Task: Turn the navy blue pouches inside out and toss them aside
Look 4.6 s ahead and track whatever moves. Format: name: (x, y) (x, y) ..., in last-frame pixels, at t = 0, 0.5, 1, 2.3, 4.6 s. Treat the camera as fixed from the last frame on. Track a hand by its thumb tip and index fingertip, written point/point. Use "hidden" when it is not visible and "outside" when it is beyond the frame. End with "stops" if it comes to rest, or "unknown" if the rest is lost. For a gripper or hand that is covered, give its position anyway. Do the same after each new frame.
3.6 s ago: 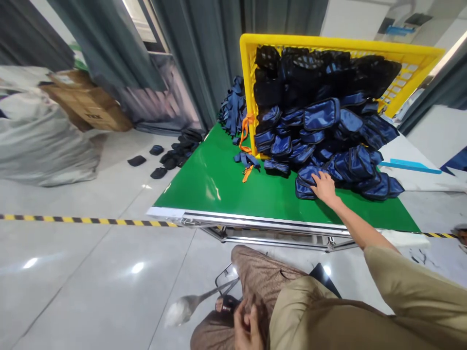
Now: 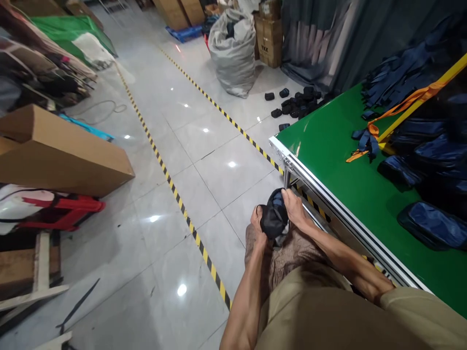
navy blue pouch: (274, 216) (269, 214) (273, 222) (310, 283) (313, 150)
right hand: (281, 197)/(284, 205) (277, 204)/(282, 215) (285, 199)/(291, 210) (315, 247)/(312, 251) (342, 172)/(339, 162)

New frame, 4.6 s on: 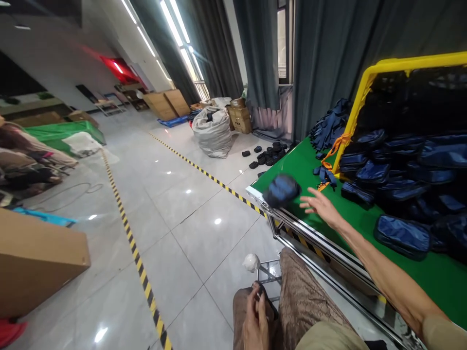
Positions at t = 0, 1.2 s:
navy blue pouch: (401, 236) (317, 263)
left hand: (260, 300)/(260, 289) (326, 286)/(321, 282)
right hand: (308, 203)/(305, 196) (320, 254)/(330, 263)

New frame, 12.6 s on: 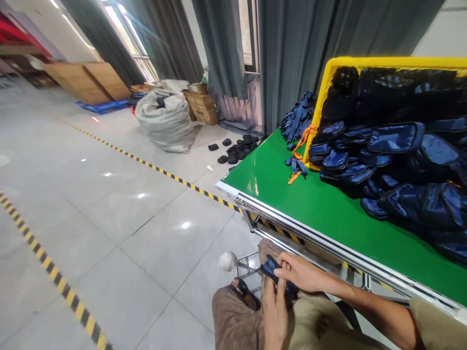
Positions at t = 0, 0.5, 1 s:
right hand: (275, 272)/(282, 271) (280, 257)/(290, 268) (278, 264)/(286, 273)

